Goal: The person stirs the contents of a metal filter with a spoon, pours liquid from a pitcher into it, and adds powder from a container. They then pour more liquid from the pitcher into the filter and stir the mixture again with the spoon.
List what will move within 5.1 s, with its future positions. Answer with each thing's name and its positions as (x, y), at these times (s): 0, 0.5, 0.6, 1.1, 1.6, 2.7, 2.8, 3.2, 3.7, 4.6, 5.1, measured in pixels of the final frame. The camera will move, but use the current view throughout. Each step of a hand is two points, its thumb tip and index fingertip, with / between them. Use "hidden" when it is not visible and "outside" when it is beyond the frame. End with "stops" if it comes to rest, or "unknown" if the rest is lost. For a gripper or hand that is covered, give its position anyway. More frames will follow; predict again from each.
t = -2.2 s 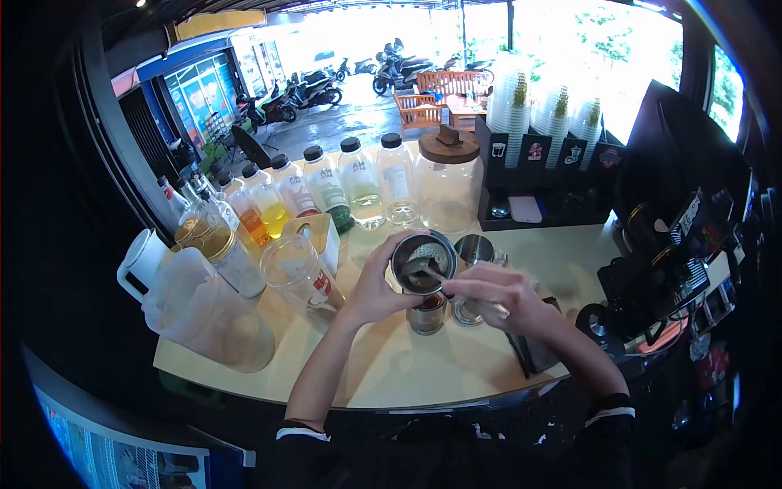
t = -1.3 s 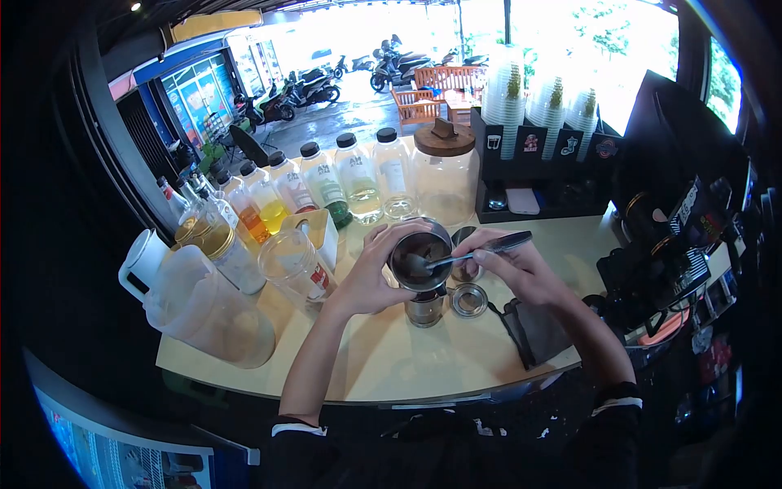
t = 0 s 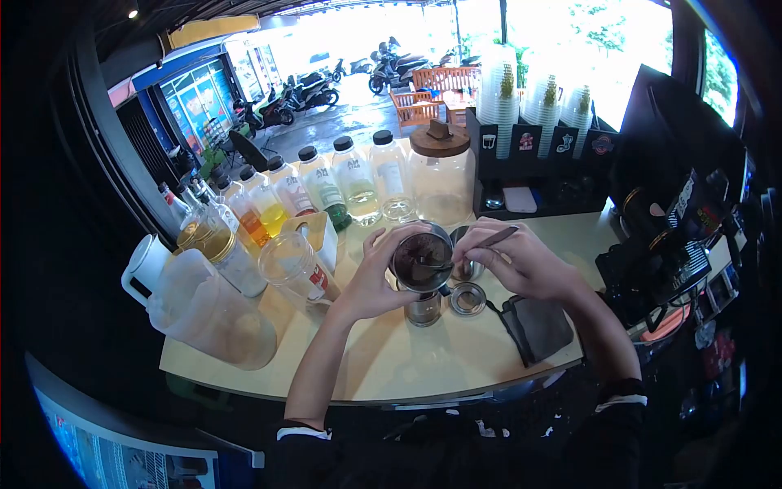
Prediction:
metal spoon: (466, 253) (455, 257) (456, 246) (454, 236) (449, 242) (464, 235) (467, 230) (462, 231) (433, 247) (383, 235) (374, 238)
small stainless steel pitcher: (464, 256) (464, 256) (464, 256) (464, 256) (464, 256) (464, 256) (464, 256) (464, 256) (464, 256) (470, 253) (474, 220)
left hand: (425, 295)/(425, 227) (425, 293)/(425, 228) (424, 292)/(424, 228) (418, 289)/(422, 225) (424, 289)/(425, 226) (427, 289)/(416, 224) (428, 290)/(411, 227) (429, 294)/(406, 234) (414, 262)/(416, 229) (387, 239)/(383, 236) (377, 241)/(371, 230)
right hand: (471, 257)/(460, 257) (458, 262)/(448, 266) (459, 248)/(448, 254) (458, 235)/(446, 243) (445, 248)/(439, 250) (464, 225)/(455, 238) (469, 220)/(455, 231) (460, 224)/(454, 229) (428, 251)/(429, 242) (492, 240)/(491, 249) (495, 188)/(498, 200)

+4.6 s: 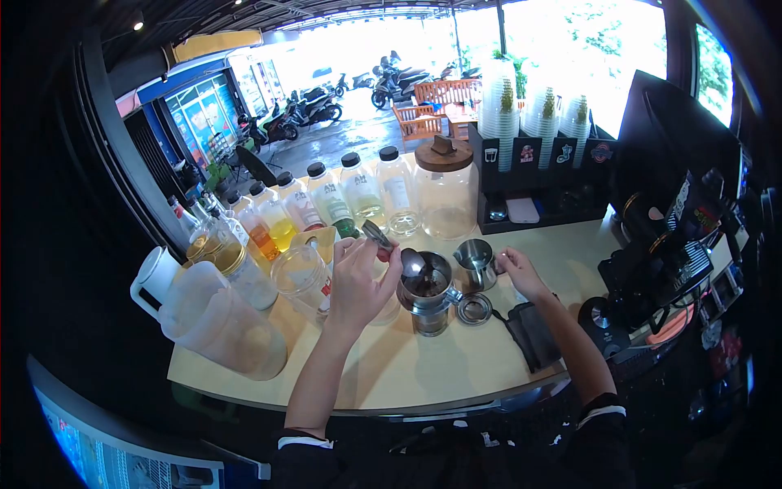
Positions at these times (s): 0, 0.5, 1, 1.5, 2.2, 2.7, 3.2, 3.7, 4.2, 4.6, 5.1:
metal spoon: (392, 247) (384, 250) (383, 254) (381, 253) (383, 254) (388, 257) (380, 252) (369, 261) (354, 262) stops
small stainless steel pitcher: (475, 264) (478, 232) (450, 232) (449, 236) (450, 233) (442, 233) (464, 230) (455, 235) (446, 233) (440, 237) (445, 230)
left hand: (397, 251)/(392, 248) (387, 253)/(381, 242) (386, 251)/(378, 242) (389, 253)/(378, 244) (390, 254)/(381, 243) (392, 255)/(383, 245) (386, 255)/(384, 246) (376, 261)/(382, 256) (364, 263)/(369, 256) (356, 261)/(361, 254) (361, 262)/(367, 258)
right hand: (496, 251)/(495, 260) (497, 201)/(500, 211) (457, 199)/(466, 204) (456, 204)/(463, 206) (454, 206)/(470, 199) (445, 207)/(463, 203) (470, 201)/(480, 200) (463, 202)/(476, 201) (456, 201)/(468, 202) (447, 210)/(459, 204) (454, 205)/(466, 198)

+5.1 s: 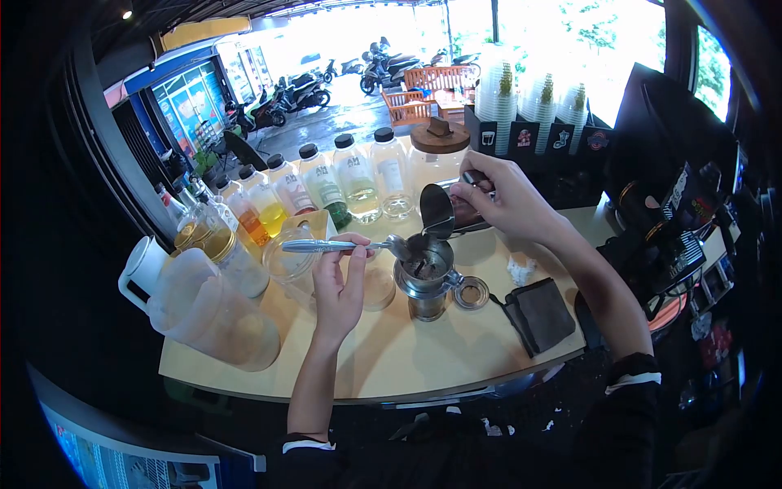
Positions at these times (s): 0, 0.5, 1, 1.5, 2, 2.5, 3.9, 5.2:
metal coffee filter cup: (424, 265) (424, 265) (424, 265) (424, 265) (424, 265) (424, 265) (421, 247) (423, 256)
metal spoon: (348, 246) (350, 245) (355, 246) (364, 245) (381, 245) (425, 245) (461, 245) (462, 239)
small stainless steel pitcher: (452, 209) (471, 213) (459, 223) (484, 220) (478, 248) (484, 251) stops
left hand: (361, 244)/(366, 239) (360, 244)/(367, 238) (367, 243)/(372, 237) (376, 243)/(378, 239) (394, 243)/(393, 239) (433, 247)/(436, 236) (425, 282)/(417, 217) (423, 287)/(421, 225)
right hand: (458, 185)/(470, 178) (476, 188)/(490, 186) (465, 198)/(480, 195) (498, 189)/(505, 199) (499, 229)/(497, 236) (479, 259)/(473, 206) (491, 226)/(472, 229) (483, 209)/(470, 218)

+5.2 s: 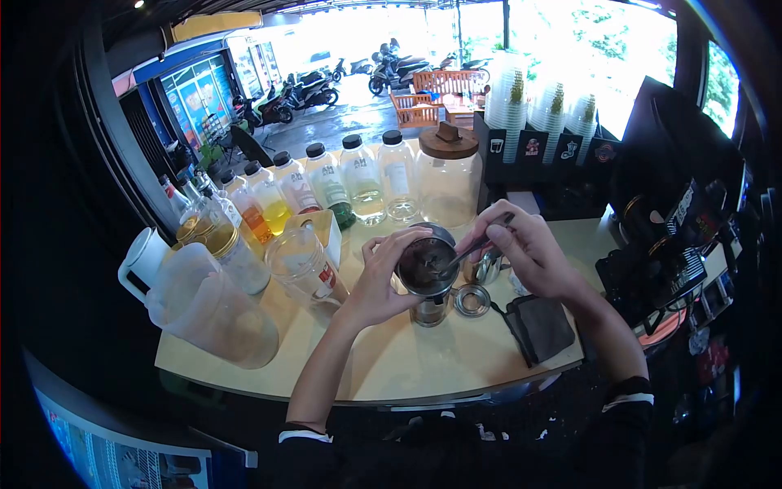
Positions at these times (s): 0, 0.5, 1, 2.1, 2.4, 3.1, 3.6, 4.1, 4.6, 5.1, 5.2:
right hand: (492, 218)/(478, 227) (485, 225)/(472, 235) (484, 222)/(472, 228) (494, 199)/(482, 213) (479, 216)/(470, 226) (479, 211)/(469, 225) (483, 200)/(474, 214) (478, 201)/(468, 215) (484, 209)/(473, 218) (494, 225)/(482, 225) (493, 224)/(481, 224)

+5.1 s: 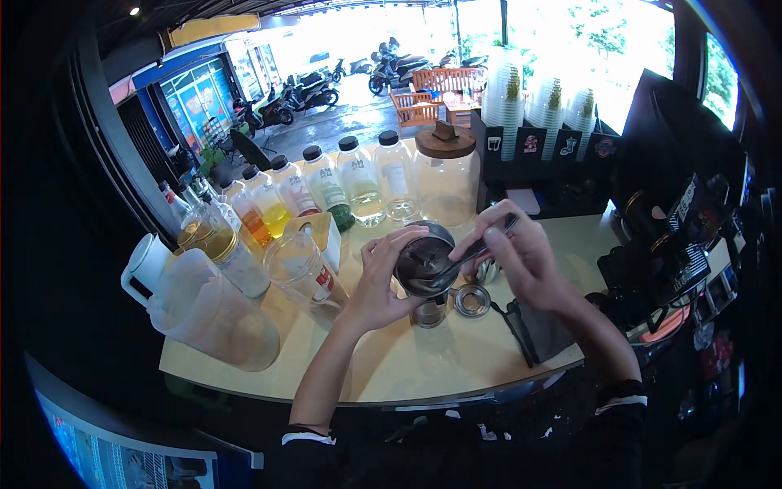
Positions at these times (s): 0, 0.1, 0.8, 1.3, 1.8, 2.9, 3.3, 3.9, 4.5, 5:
metal spoon: (469, 252) (466, 251) (542, 236) (504, 305) (496, 321) stops
small stainless steel pitcher: (481, 268) (481, 268) (481, 268) (481, 268) (481, 268) (487, 248) (489, 216) (479, 215) (477, 221) (464, 220)
left hand: (430, 291)/(425, 229) (432, 291)/(427, 230) (432, 281)/(416, 221) (429, 276)/(406, 225) (436, 276)/(410, 230) (432, 283)/(402, 230) (441, 286)/(416, 230) (445, 293)/(422, 236) (443, 294)/(418, 238) (448, 294)/(414, 240)
right hand: (487, 227)/(475, 227) (486, 226)/(474, 226) (586, 218)/(576, 214) (518, 311)/(515, 307) (507, 341)/(503, 331) (509, 239)/(507, 250) (515, 191)/(520, 202) (487, 190)/(505, 193) (481, 197)/(500, 196) (467, 191)/(485, 191)

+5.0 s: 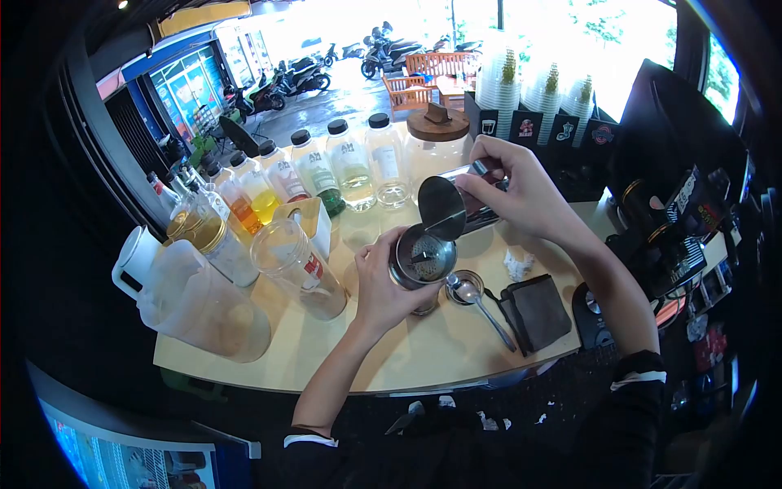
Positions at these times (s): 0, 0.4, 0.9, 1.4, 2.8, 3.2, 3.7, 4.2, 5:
small stainless steel pitcher: (457, 205) (440, 202) (447, 198) (455, 206) (483, 240) (476, 242) (476, 243) (474, 245) hidden
left hand: (440, 282)/(404, 226) (437, 280)/(401, 227) (433, 279)/(402, 222) (425, 272)/(403, 214) (423, 276)/(399, 224) (421, 280)/(404, 222) (422, 285)/(409, 224) (408, 283)/(380, 221) (334, 311)/(301, 271)
right hand: (460, 175)/(479, 175) (440, 177)/(458, 169) (450, 172)/(469, 166) (460, 179)/(482, 176) (502, 218)/(505, 225) (498, 227)/(499, 236) (497, 229)/(495, 236) (500, 226)/(509, 215) (285, 257)/(286, 256)

